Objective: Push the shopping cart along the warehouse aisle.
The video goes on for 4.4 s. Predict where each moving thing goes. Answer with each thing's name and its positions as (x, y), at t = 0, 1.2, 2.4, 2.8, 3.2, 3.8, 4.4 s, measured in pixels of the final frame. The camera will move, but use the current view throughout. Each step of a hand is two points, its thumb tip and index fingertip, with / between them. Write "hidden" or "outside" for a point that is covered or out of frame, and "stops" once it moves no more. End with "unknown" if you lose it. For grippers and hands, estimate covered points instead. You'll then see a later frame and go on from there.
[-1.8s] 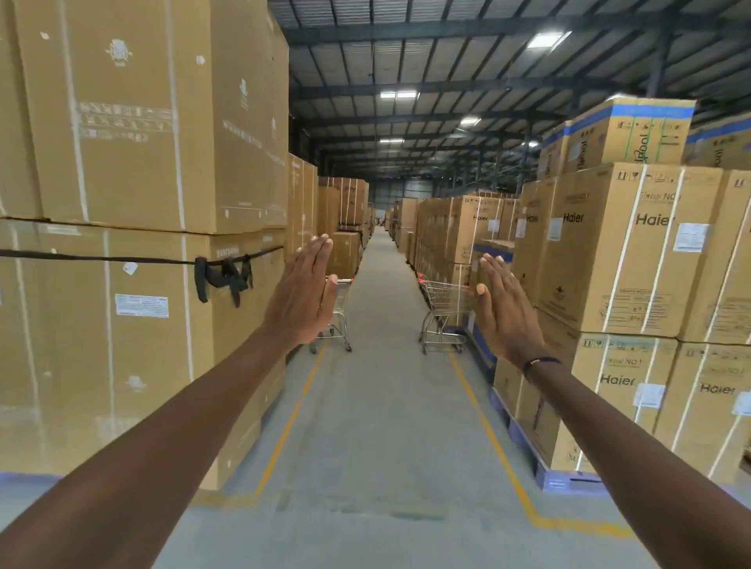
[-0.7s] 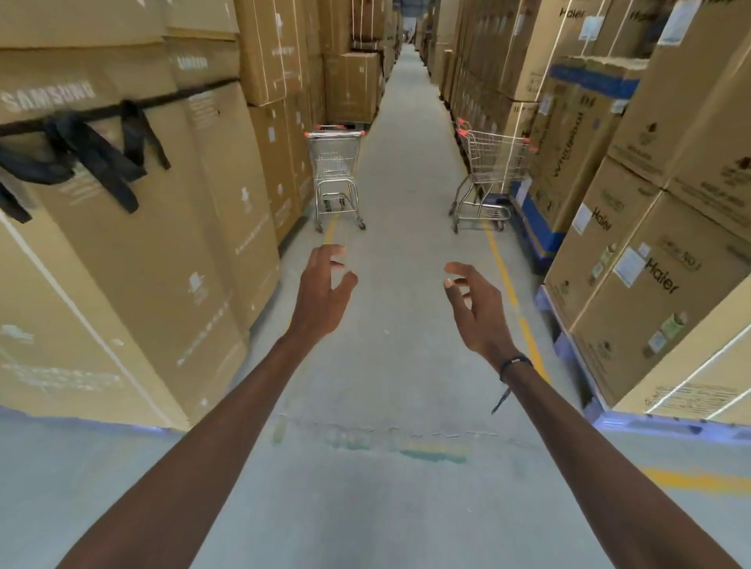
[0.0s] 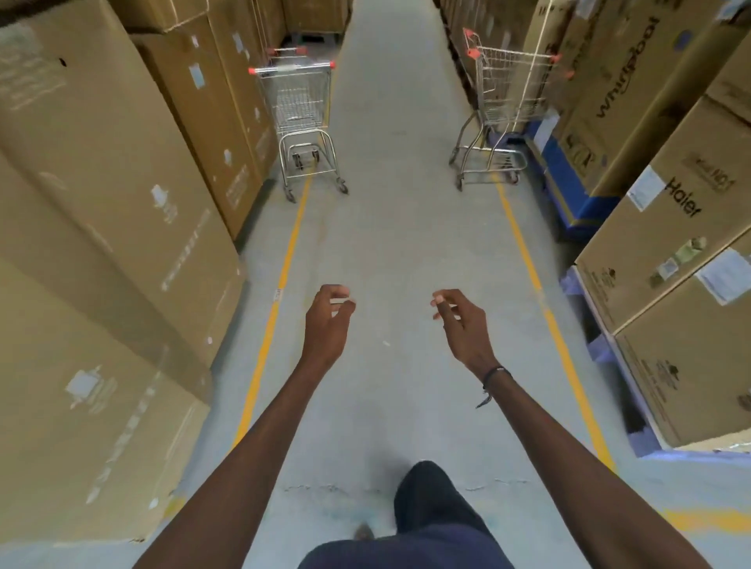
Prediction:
wire shopping cart with red corners: (299, 108) (299, 108) (295, 83) (294, 89) (298, 87) (310, 86) (321, 96)
left hand: (349, 305)/(349, 298) (332, 117)/(334, 121) (289, 55)/(282, 59) (286, 62)/(279, 80) (300, 68)/(295, 75) (329, 63)/(327, 73) (358, 70)/(361, 74)
right hand: (441, 298)/(434, 301) (377, 114)/(373, 119) (307, 56)/(309, 61) (306, 64)/(318, 71) (321, 58)/(333, 69) (348, 56)/(359, 62) (371, 62)/(380, 69)

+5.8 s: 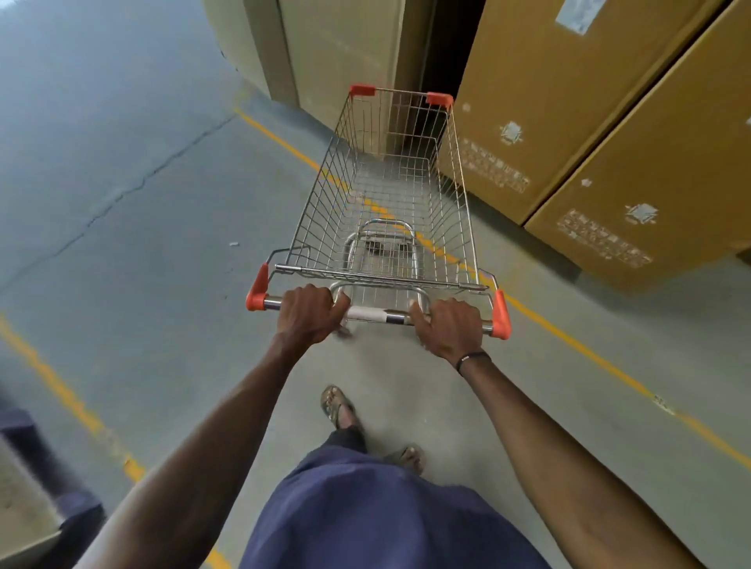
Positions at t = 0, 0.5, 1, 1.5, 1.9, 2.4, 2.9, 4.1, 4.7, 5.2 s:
wire shopping cart with red corners: (387, 211) (248, 137) (124, 58) outside outside outside outside outside outside outside
left hand: (336, 302)/(317, 317) (265, 229)/(236, 255) (177, 158)/(147, 183) (78, 76)/(55, 102) outside outside outside outside outside outside
right hand: (414, 304)/(437, 327) (304, 223)/(348, 236) (205, 156)/(253, 153) (105, 75)/(153, 73) (16, 28)/(67, 30) outside outside outside outside outside

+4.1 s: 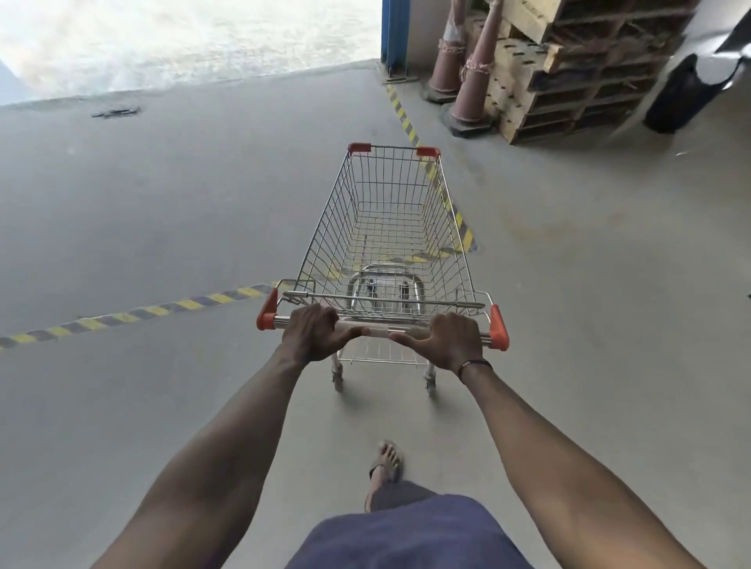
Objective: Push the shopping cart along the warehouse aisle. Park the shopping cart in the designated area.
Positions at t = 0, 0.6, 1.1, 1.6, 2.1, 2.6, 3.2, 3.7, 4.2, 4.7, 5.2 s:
wire shopping cart with red corners: (387, 249) (356, 79) (343, 12) outside outside outside outside hidden hidden hidden hidden
left hand: (368, 328)/(323, 336) (354, 146)/(323, 165) (348, 70)/(326, 88) (345, 44)/(327, 56) (331, 27)/(314, 40) (318, 17)/(310, 22) (270, 77)/(268, 84) (268, 172)/(270, 184) (331, 259)/(339, 265) (511, 281)/(519, 276) (732, 285)/(742, 277)
right hand: (390, 336)/(439, 344) (370, 153)/(404, 164) (362, 73)/(390, 86) (358, 42)/(380, 47) (344, 26)/(366, 30) (332, 7)/(350, 17) (271, 60)/(279, 64) (242, 162)/(248, 162) (276, 270)/(269, 268) (478, 318)/(460, 325) (747, 345)/(729, 355)

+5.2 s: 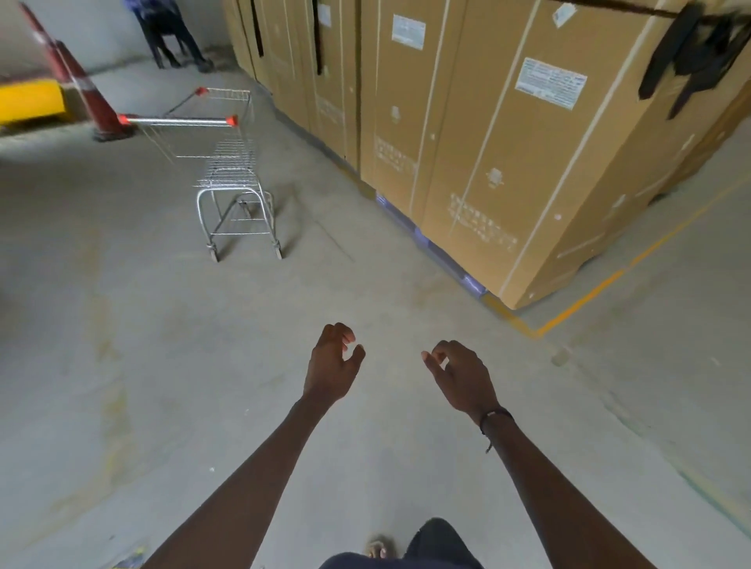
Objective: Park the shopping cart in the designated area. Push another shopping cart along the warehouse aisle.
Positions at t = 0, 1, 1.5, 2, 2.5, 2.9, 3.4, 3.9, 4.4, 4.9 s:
wire shopping cart missing one red corner: (217, 152) (217, 152) (217, 152) (214, 152) (218, 152) (223, 155) (218, 161) (218, 175) (227, 225) (250, 295)
left hand: (358, 349)/(352, 342) (229, 168)/(223, 165) (175, 121)/(168, 118) (183, 109)/(165, 102) (198, 111)/(182, 124) (233, 118)/(220, 129) (251, 114)/(236, 133) (281, 122)/(274, 133) (320, 153)/(323, 169) (353, 194)/(371, 219)
right hand: (426, 354)/(437, 366) (275, 140)/(285, 151) (217, 103)/(225, 108) (195, 111)/(210, 122) (215, 115)/(234, 124) (252, 115)/(272, 118) (270, 112)/(286, 113) (292, 117)/(302, 118) (317, 141)/(320, 138) (328, 176)/(318, 168)

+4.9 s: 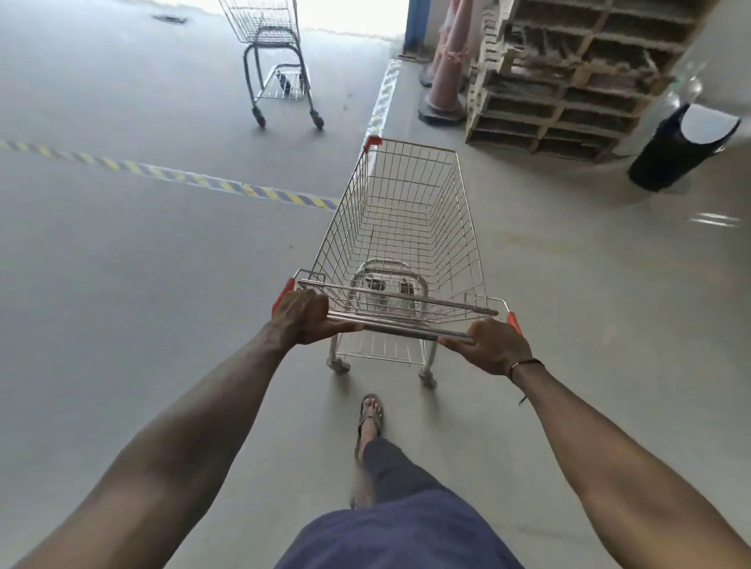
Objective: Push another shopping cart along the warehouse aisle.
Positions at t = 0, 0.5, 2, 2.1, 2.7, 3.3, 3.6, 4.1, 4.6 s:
wire shopping cart missing one red corner: (397, 249) (252, 192) outside outside outside outside outside outside outside
left hand: (359, 324)/(309, 325) (244, 257)/(200, 273) outside outside outside outside outside outside outside
right hand: (441, 338)/(486, 354) (319, 237)/(362, 236) (46, 89)/(92, 92) (36, 80)/(82, 85) outside/(33, 51) outside/(47, 7) outside outside outside

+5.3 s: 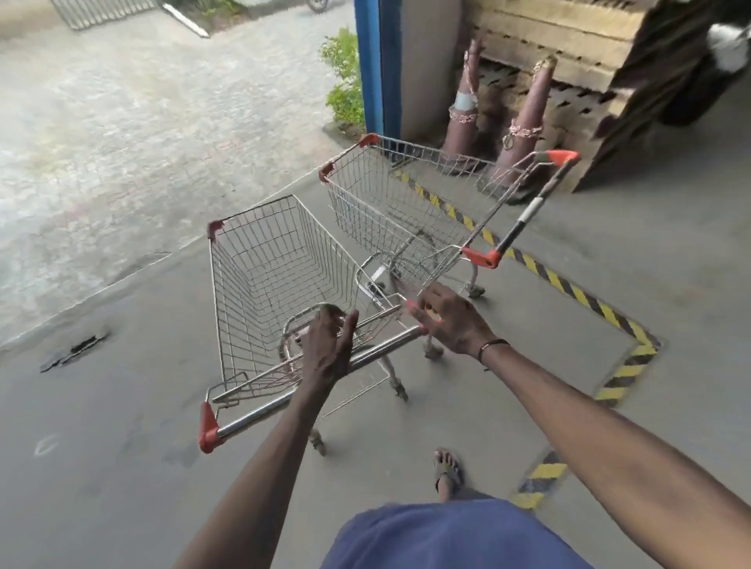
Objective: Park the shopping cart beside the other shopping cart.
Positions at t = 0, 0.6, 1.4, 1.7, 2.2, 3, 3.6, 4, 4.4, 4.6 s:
left hand: (356, 310)/(344, 322) outside unknown
right hand: (409, 305)/(421, 311) outside unknown

